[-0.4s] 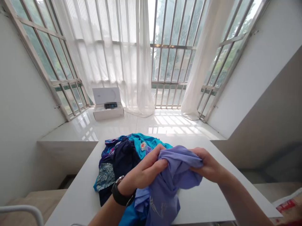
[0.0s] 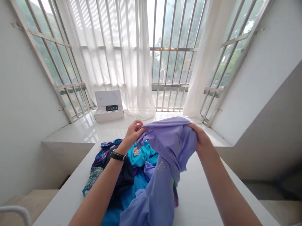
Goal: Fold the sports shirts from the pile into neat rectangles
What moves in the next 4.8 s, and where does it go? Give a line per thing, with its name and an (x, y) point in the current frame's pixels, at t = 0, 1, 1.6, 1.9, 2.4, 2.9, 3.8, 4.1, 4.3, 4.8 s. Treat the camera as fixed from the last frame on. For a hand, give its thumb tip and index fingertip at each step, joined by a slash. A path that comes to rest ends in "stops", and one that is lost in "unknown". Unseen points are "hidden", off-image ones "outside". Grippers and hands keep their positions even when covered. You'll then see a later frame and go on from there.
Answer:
lavender sports T-shirt: (163, 169) (161, 170) (156, 171) (158, 166) (180, 138) (210, 197) (209, 194) (212, 195) (206, 198) (203, 194)
pile of turquoise and navy shirts: (126, 175) (126, 175) (126, 175) (126, 175) (126, 175) (128, 183) (116, 178) (112, 175) stops
left hand: (148, 127)/(143, 125) (154, 144)/(151, 135) (137, 133)/(139, 134) (137, 133)/(139, 133) (137, 135)/(137, 128) (138, 209)/(134, 176) (124, 190)/(127, 163) (143, 187)/(147, 165) (127, 162)/(130, 149) (99, 172)/(103, 162)

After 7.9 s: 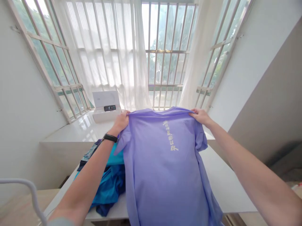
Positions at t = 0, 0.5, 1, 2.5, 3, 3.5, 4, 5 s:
lavender sports T-shirt: (168, 166) (176, 176) (176, 176) hidden (176, 164) (176, 164) (178, 166) (179, 169)
pile of turquoise and navy shirts: (106, 179) (106, 179) (106, 179) (106, 179) (109, 169) (99, 171) (106, 164) (106, 164)
left hand: (130, 118)/(132, 115) (165, 174)/(159, 160) (161, 159)/(159, 149) unknown
right hand: (185, 117)/(187, 116) (176, 157)/(177, 149) (174, 146)/(174, 139) (162, 171)/(159, 168) (115, 171)/(123, 149) (133, 155)/(132, 148) (156, 153)/(159, 145) (185, 148)/(186, 143)

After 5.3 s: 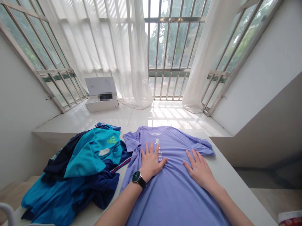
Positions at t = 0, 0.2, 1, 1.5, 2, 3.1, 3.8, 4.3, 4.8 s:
lavender sports T-shirt: (172, 176) (174, 177) (174, 175) (176, 172) (176, 171) (177, 164) (175, 162) (177, 163) (178, 164)
left hand: (166, 159)/(159, 144) (166, 169)/(160, 152) (131, 142)/(132, 144) (123, 132)/(124, 133) (122, 139)/(119, 137) (150, 130)/(155, 128) (142, 136)/(144, 137) (144, 131)/(144, 126) (147, 136)/(143, 137)
right hand: (184, 162)/(187, 151) (188, 165)/(191, 154) (145, 144)/(145, 142) (149, 141)/(147, 140) (146, 143)/(145, 143) (152, 136)/(152, 132) (152, 137)/(154, 132) (162, 136)/(160, 134) (163, 139)/(161, 134)

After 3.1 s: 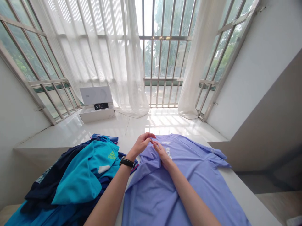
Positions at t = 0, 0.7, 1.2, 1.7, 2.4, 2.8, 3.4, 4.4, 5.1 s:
lavender sports T-shirt: (182, 176) (180, 174) (182, 175) (183, 176) (178, 178) (178, 172) (178, 171) (178, 176) (177, 169)
left hand: (150, 140)/(155, 138) (141, 146)/(144, 147) (144, 140)/(143, 135) (146, 146)/(142, 147) (139, 144)/(139, 142) (144, 146)/(143, 141) (147, 159)/(145, 155) (144, 153)/(146, 152) (146, 139)/(146, 140)
right hand: (153, 145)/(151, 141) (152, 146)/(154, 141) (162, 145)/(160, 142) (163, 148)/(161, 143) (158, 148)/(158, 141) (157, 141)/(157, 138) (157, 142)/(158, 140) (159, 143)/(161, 144) (161, 141)/(161, 140)

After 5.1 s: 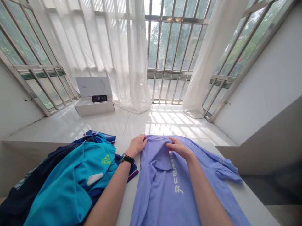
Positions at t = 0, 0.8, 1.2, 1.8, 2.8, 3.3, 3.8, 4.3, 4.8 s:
left hand: (147, 139)/(147, 140) (144, 138)/(144, 137) (146, 140)/(144, 137) (161, 166)/(164, 162) (144, 139)/(144, 139) (143, 137)/(144, 137) (142, 138)/(143, 136) (149, 142)/(149, 139) (149, 142)/(148, 140)
right hand: (165, 144)/(165, 143) (165, 145)/(167, 145) (164, 146)/(165, 146) (164, 144)/(165, 145) (165, 143)/(166, 144) (165, 142)/(165, 143) (164, 142)/(164, 140) (165, 147)/(168, 152) (164, 153)/(168, 155)

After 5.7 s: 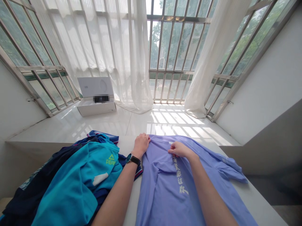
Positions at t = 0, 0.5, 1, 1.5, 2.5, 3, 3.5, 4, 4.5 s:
right hand: (169, 152)/(173, 155) (170, 152)/(173, 155) (169, 147)/(171, 150) (170, 147)/(171, 150) (170, 146)/(171, 150) (169, 145)/(171, 148) (170, 146)/(171, 148) (170, 146)/(171, 148) (168, 144)/(169, 143)

